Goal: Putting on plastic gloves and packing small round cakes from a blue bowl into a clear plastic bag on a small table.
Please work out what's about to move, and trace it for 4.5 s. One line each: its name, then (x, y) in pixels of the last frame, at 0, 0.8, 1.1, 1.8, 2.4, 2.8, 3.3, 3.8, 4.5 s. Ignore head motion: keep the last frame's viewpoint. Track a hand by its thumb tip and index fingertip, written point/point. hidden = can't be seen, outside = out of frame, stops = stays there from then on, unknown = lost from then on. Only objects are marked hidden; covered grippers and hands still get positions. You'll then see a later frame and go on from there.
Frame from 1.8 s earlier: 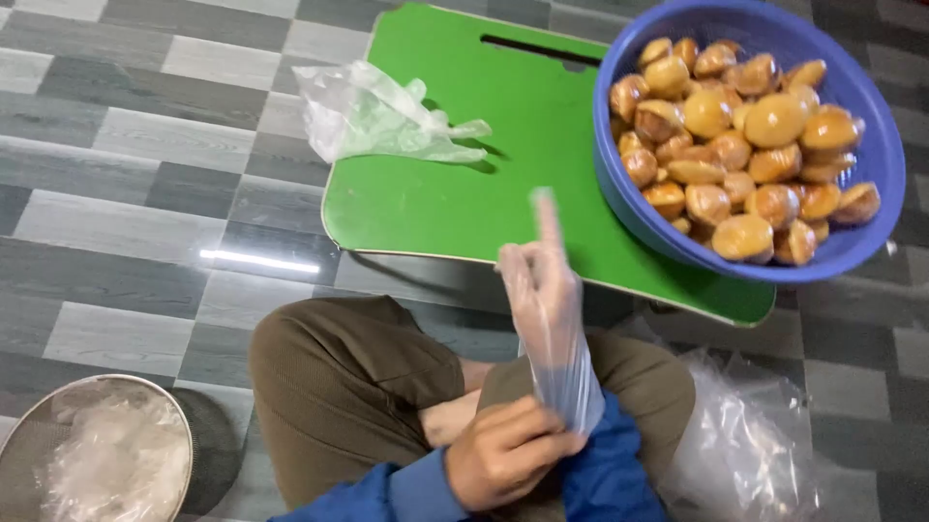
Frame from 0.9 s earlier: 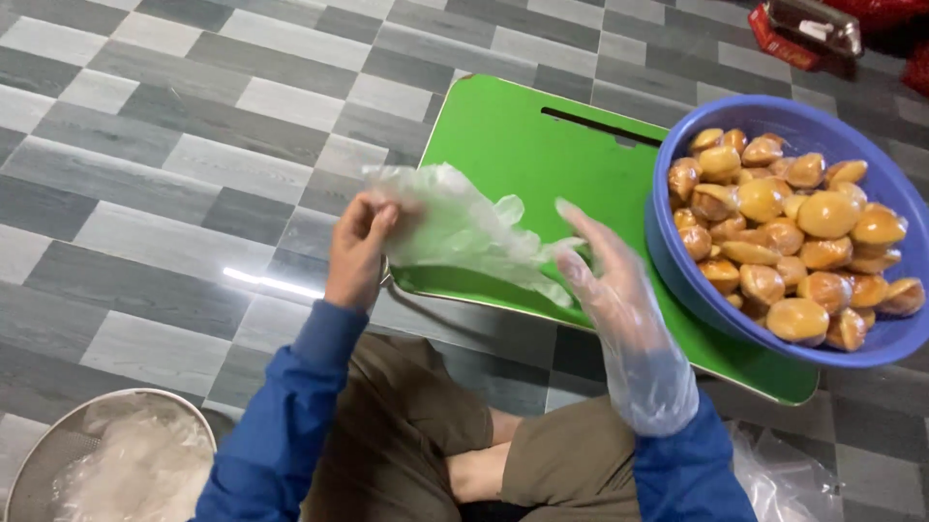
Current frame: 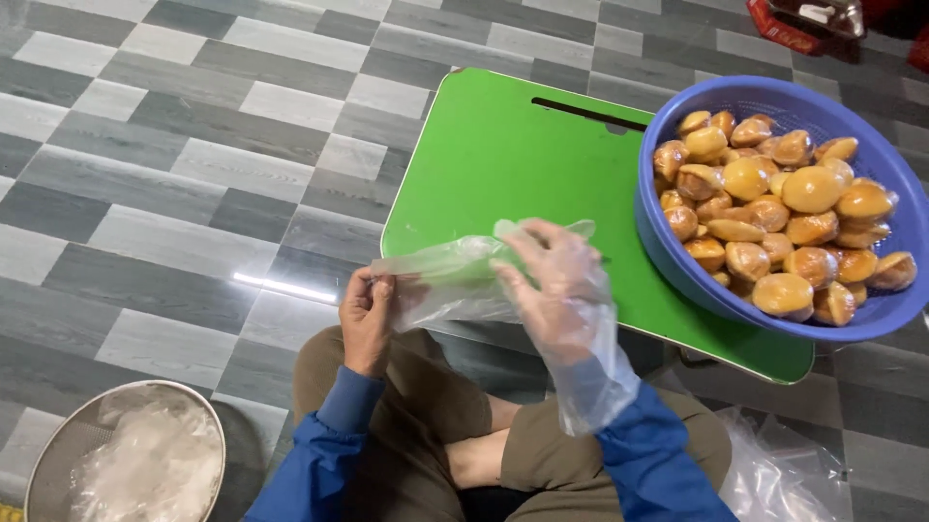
clear plastic glove: (462, 280) (464, 298) (478, 291) (499, 274) (510, 280) (519, 283) (517, 308) (505, 317) hidden
left hand: (384, 278)/(388, 273) (388, 289)/(389, 282) (397, 297)/(397, 291) (447, 325)/(445, 313) (466, 333)/(461, 336) (449, 335)/(444, 331) (494, 313)/(523, 318) (462, 287)/(493, 229) (443, 247)/(476, 225)
right hand: (495, 270)/(501, 242) (496, 246)/(495, 255) (535, 210)/(537, 213) (442, 349)/(455, 315) (491, 340)/(492, 333) (524, 332)/(525, 327) (491, 383)/(494, 376) (448, 428)/(446, 419) (450, 452)/(443, 455)

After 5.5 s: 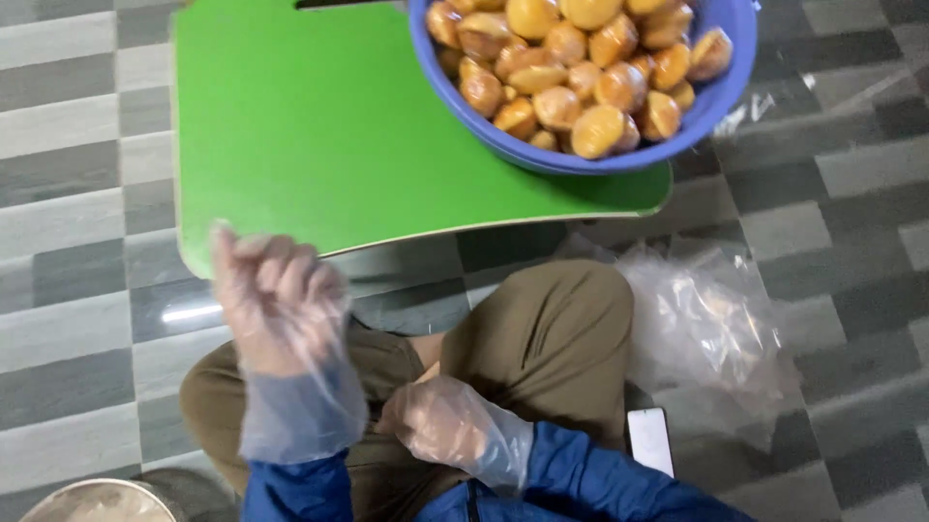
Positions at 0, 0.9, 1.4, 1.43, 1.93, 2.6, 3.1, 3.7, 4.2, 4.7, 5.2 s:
clear plastic zip bag: hidden (702, 306) (714, 301) (717, 296) (648, 333) (498, 240) (483, 252) (358, 234) (232, 154) (253, 165) (251, 178)
smartphone: (650, 442) (650, 442) (650, 442) (650, 442) (650, 442) (669, 449) (669, 456) (654, 469) hidden hidden hidden
left hand: (211, 236)/(235, 266) (217, 314)/(258, 373) (308, 308)/(338, 353) (310, 307)/(339, 353) (587, 341)/(605, 300) (413, 283)/(415, 257) (404, 292)/(406, 270) (289, 278)/(292, 250) (28, 199)/(46, 165) (164, 204)/(171, 188) (112, 180)/(104, 181)
right hand: (395, 418)/(394, 417) (698, 318)/(706, 321) (806, 284)/(805, 288) (811, 283)/(814, 294) (685, 372)/(724, 370) (639, 408)/(678, 360) (649, 430)/(677, 416) (668, 325)/(692, 299) (415, 251)/(408, 227) (355, 166)/(370, 141) (327, 232)/(304, 194)

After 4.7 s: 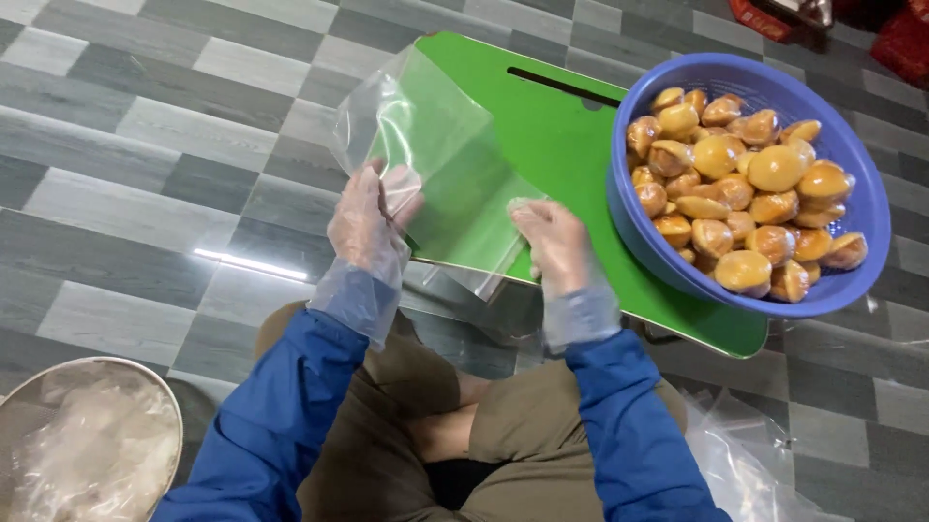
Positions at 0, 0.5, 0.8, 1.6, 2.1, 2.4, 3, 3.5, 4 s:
clear plastic zip bag: (443, 174) (435, 182) (433, 193) (462, 186) stops
left hand: (369, 172)/(374, 162) (330, 135)/(322, 133) (313, 152)/(308, 142) (541, 279)/(518, 258) (535, 252)/(523, 258) (536, 249)/(524, 257) (539, 254)/(533, 263) (532, 251)/(526, 260) (563, 247)/(536, 255)
right hand: (515, 209)/(529, 196) (478, 249)/(467, 212) (491, 246)/(479, 214) (581, 320)/(580, 303) (584, 312)/(581, 297) (574, 291)/(567, 274) (563, 265)/(561, 259) (557, 267)/(549, 257) (546, 259)/(543, 240)

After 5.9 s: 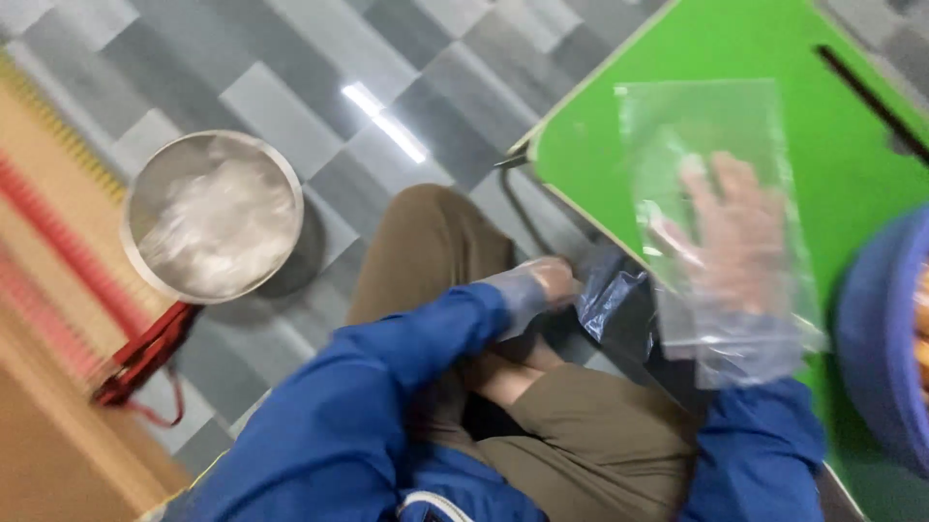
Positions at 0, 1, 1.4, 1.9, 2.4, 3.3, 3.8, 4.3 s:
clear plastic zip bag: (714, 218) (721, 218) (725, 215) (739, 175) (745, 151) (738, 187) (706, 210) (706, 235)
clear plastic zip bag: (610, 293) (243, 271) (297, 263) stops
small round cake: hidden hidden hidden hidden hidden (793, 318) (719, 194) (721, 163)
left hand: (562, 290)/(559, 291) (266, 231)/(217, 208) (560, 249)/(557, 192) (777, 234)/(766, 224) (757, 203)/(749, 204) (805, 268)/(795, 273) (787, 348)/(801, 348) (635, 236)/(626, 249)
right hand: (659, 229)/(689, 168) (664, 228)/(692, 172) (654, 237)/(678, 182) (768, 217)/(772, 189) outside (780, 328)/(792, 299) (686, 190)/(727, 160) (699, 165)/(741, 138)

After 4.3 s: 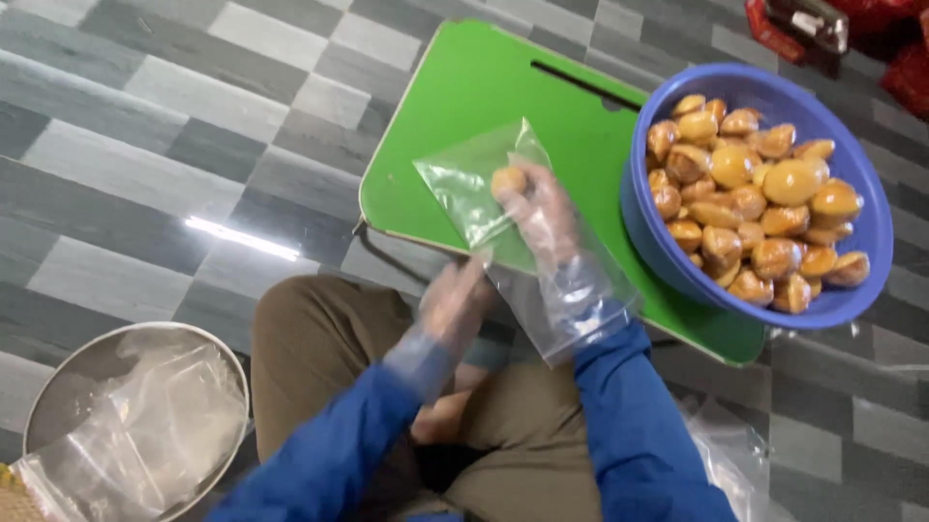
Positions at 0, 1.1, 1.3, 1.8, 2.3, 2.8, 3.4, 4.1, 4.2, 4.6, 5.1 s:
clear plastic zip bag: (523, 239) (558, 273) (567, 265) (566, 257) (542, 269) (544, 275) (551, 276) (647, 302) (625, 286) (552, 221) (545, 216)
small round cake: (508, 184) (555, 230) (551, 225) (530, 222) (499, 202) (503, 203) (517, 197) (616, 282) (598, 272) (545, 174) (525, 141)
left hand: (476, 258)/(475, 271) (467, 235)/(452, 252) (478, 242)/(480, 271) (529, 293)/(506, 329) (500, 298)/(505, 323) (507, 307)/(509, 336) (515, 251)/(498, 260) (575, 261)/(569, 237) (569, 251)/(564, 218) (525, 255)/(518, 217) (537, 299)/(540, 266)
right hand: (492, 191)/(515, 163) (538, 233)/(559, 214) (537, 239)/(560, 206) (526, 241)/(530, 206) (500, 217)/(513, 184) (498, 217)/(511, 186) (515, 218)/(522, 199) (645, 324)/(641, 288) (619, 301)/(619, 265) (539, 213)/(549, 194) (529, 184)/(531, 150)

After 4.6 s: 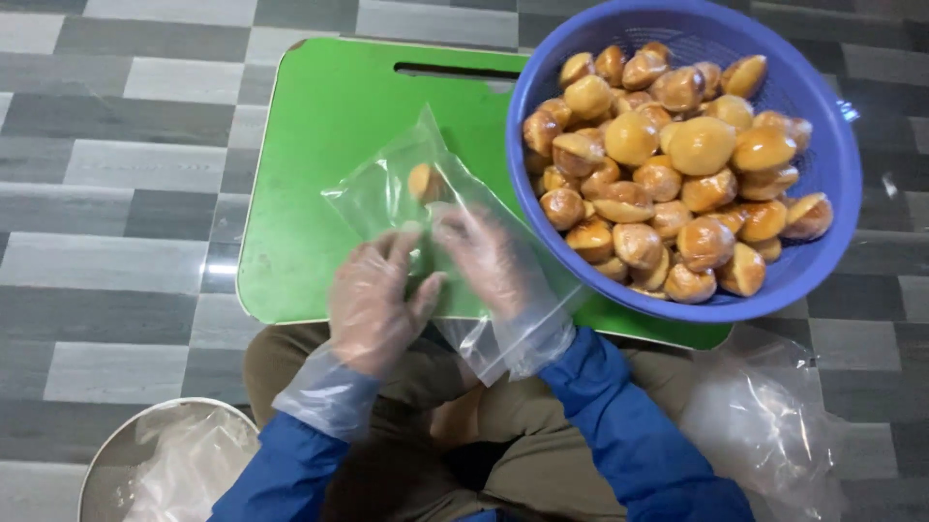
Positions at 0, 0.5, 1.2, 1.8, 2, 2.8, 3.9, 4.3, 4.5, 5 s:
clear plastic zip bag: (450, 239) (439, 237) (449, 247) (449, 247) (449, 247) (449, 247) (418, 288) (425, 285) (417, 275) (413, 272)
small round cake: (425, 183) (394, 145) (430, 147) (430, 147) (430, 147) (430, 147) (430, 147) (382, 210) (368, 196) (362, 189)
small green folding table: (476, 186) (476, 186) (476, 186) (482, 201) (482, 211) (476, 222) stops
left hand: (441, 279)/(422, 236) (464, 330)/(458, 291) (378, 193)/(387, 148) (232, 255)/(245, 283) (235, 273)/(249, 303) (249, 276)/(245, 275) (347, 213)/(354, 206) (339, 208)/(347, 202) (336, 205)/(341, 201) (340, 201)/(343, 200)
right hand: (434, 232)/(442, 202) (419, 194)/(409, 151) (541, 346)/(517, 311) (708, 308)/(707, 293) (713, 343)/(707, 324) unknown

